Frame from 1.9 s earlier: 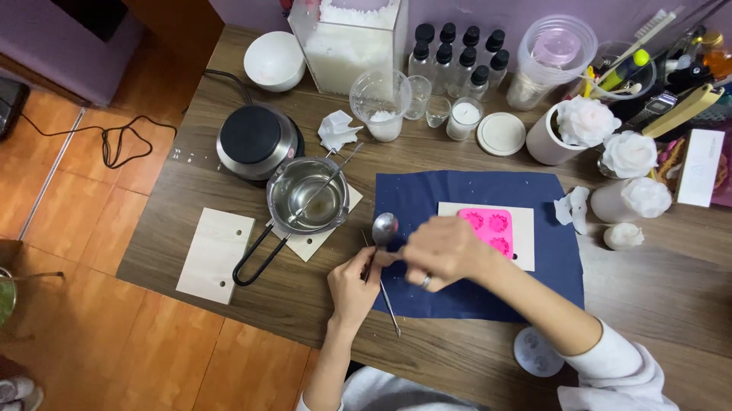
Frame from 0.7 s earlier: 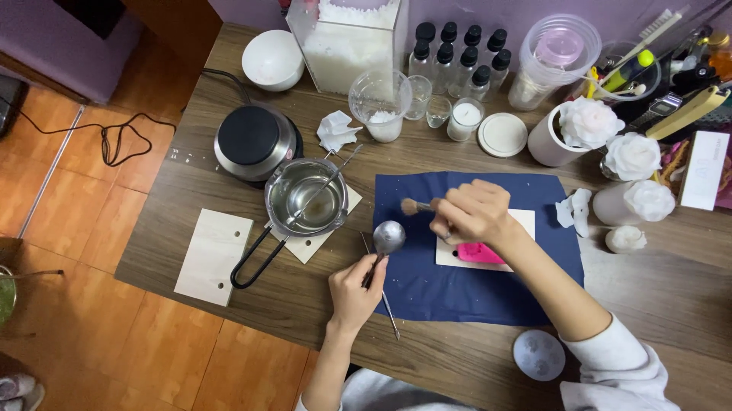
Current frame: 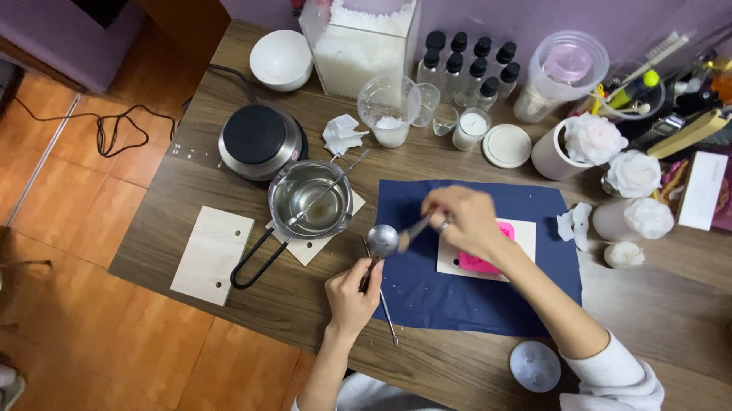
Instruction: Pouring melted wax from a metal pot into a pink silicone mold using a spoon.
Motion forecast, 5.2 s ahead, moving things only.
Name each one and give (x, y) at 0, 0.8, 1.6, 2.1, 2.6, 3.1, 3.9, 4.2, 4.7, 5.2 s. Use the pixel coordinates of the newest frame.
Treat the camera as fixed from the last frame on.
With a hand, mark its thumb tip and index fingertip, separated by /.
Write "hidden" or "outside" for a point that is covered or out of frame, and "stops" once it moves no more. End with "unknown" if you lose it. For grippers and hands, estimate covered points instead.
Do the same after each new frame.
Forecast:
metal spoon: (376, 256) (384, 264) (387, 272) (387, 272) (388, 269) (391, 268) (391, 265) stops
pink-handled brush: (422, 224) (391, 225) stops
thin metal stirring rod: (331, 186) (330, 186) (338, 181) (372, 170) (484, 174) (481, 182) (491, 188) stops
left hand: (379, 263)/(377, 269) (386, 271)/(380, 275) (387, 278)/(381, 282) (386, 277)/(382, 283) (388, 278)/(385, 276) (390, 275)/(389, 276) (391, 272)/(388, 272) stops
right hand: (427, 212)/(427, 212) (351, 171)/(353, 150) (356, 155)/(350, 172) (416, 141)/(407, 152) (544, 152)/(530, 163) (517, 156)/(504, 175) (537, 159)/(523, 178) (546, 158)/(530, 179) (542, 159)/(527, 177) (538, 159)/(524, 176)

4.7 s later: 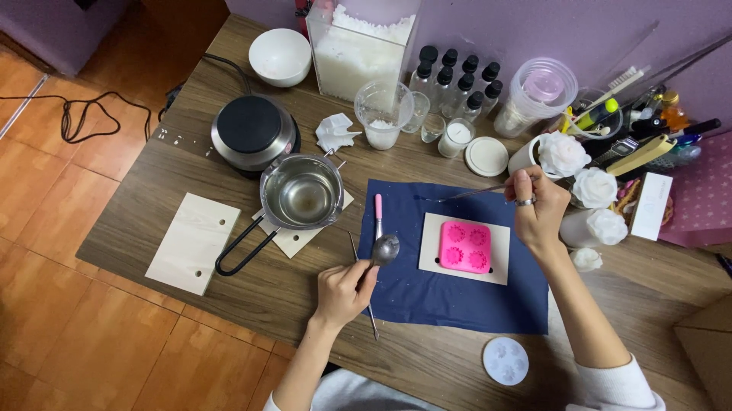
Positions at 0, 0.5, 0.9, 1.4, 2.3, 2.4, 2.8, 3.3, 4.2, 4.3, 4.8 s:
metal spoon: (376, 261) (376, 259) (374, 257) (370, 254) (360, 257) (363, 258) (359, 248) (360, 255) stops
thin metal stirring rod: (478, 192) (478, 190) (479, 189) (490, 190) (399, 290) (383, 300) (363, 276) stops
right hand: (521, 170)/(506, 186) (518, 169)/(504, 184) (514, 168)/(502, 183) (486, 182)/(479, 190) (394, 287)/(396, 286) (380, 298)/(381, 297) (412, 258)/(413, 251) (423, 225)/(421, 208) (445, 230)/(437, 210) (446, 229)/(439, 211) (453, 227)/(446, 213)

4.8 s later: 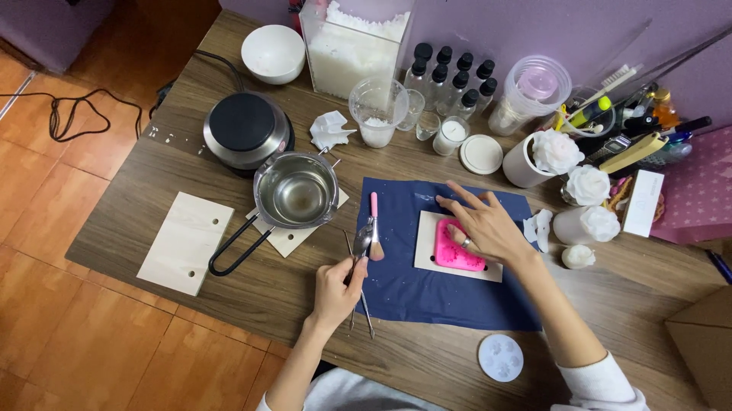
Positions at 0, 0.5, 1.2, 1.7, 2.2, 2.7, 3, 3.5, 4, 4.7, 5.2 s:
metal spoon: (358, 253) (357, 255) (357, 258) (366, 256) (373, 256) stops
right hand: (449, 225)/(443, 211) (476, 205)/(484, 185) (473, 194)/(478, 179) (315, 178)/(326, 138) (293, 186)/(282, 150) (297, 194)/(288, 164) (307, 187)/(305, 187) (396, 167)/(402, 163) (425, 201)/(428, 195) (435, 205)/(437, 201) (434, 202)/(440, 198)

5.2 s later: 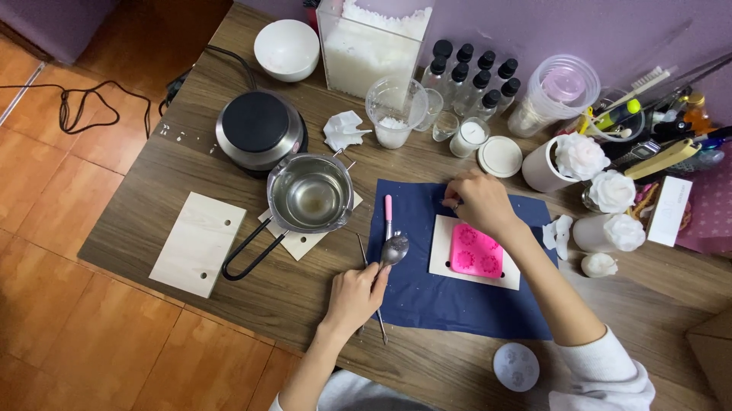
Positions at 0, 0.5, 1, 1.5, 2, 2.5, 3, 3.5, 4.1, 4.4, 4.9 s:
metal spoon: (385, 261) (386, 261) (387, 262) (386, 261) (373, 257) (368, 255) (369, 259) (361, 275) (357, 189) (358, 200) (351, 190)
thin metal stirring rod: (373, 281) (373, 281) (373, 281) (373, 281) (373, 281) (379, 284) (405, 257) stops
left hand: (389, 270)/(377, 286) (389, 268)/(376, 286) (390, 271)/(378, 285) (388, 270)/(378, 283) (378, 265)/(383, 284) (377, 258)/(382, 290) (374, 263)/(393, 268) (357, 265)/(391, 265) (278, 270)/(280, 252) (253, 236)/(282, 250) (235, 237)/(266, 214)
right hand: (448, 205)/(453, 200) (445, 193)/(449, 190) (448, 199)/(459, 199) (448, 206)/(466, 211) (413, 234)/(428, 241) (384, 297)/(380, 293) (409, 265)/(406, 259) (395, 322)/(390, 330) (368, 184)/(357, 193) (365, 189)/(363, 200) (369, 190)/(358, 183)

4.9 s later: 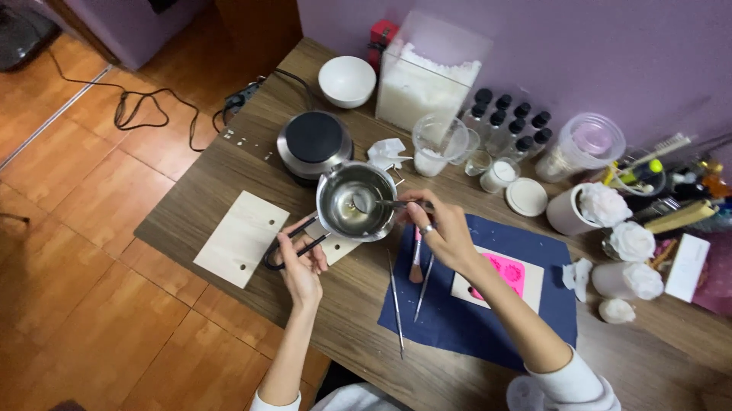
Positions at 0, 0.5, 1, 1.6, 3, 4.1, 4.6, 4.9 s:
metal spoon: (392, 203) (491, 235) (522, 234) (493, 239) stops
steel pot with black handle: (357, 201) (450, 218) (465, 225) (459, 220) stops
left hand: (279, 234)/(308, 218) (359, 217)/(400, 220) (386, 222)/(420, 221) (383, 227)/(415, 221) (381, 233)/(412, 223) stops
right hand: (409, 206)/(399, 198) (515, 243)/(502, 242) (562, 238)/(538, 236) (535, 234)/(517, 238) (534, 236)/(517, 239) stops

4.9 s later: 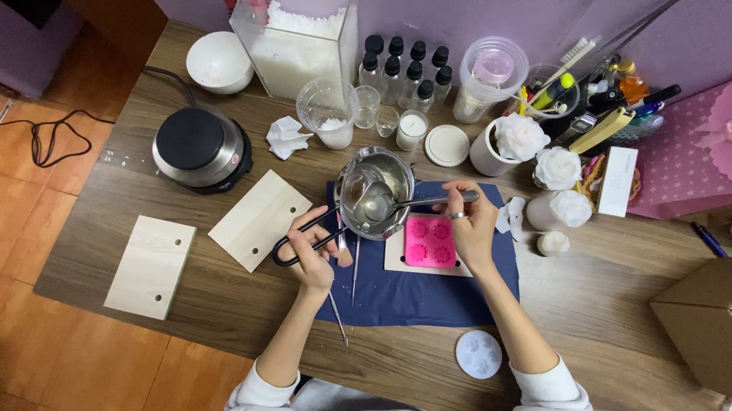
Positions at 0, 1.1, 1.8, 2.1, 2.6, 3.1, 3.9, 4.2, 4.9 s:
left hand: (288, 229)/(326, 208) (286, 229)/(323, 208) (286, 229)/(324, 209) (286, 229)/(324, 209) (285, 231)/(324, 210) (286, 230)/(323, 209) (286, 231)/(323, 209) (284, 235)/(320, 209) (272, 229)/(314, 206)
right hand: (453, 190)/(443, 190) (451, 190)/(441, 192) (449, 191)/(441, 193) (450, 190)/(441, 193) (452, 190)/(442, 194) (448, 190)/(440, 196) (448, 190)/(438, 198) (449, 190)/(439, 195) (454, 174)/(445, 166)

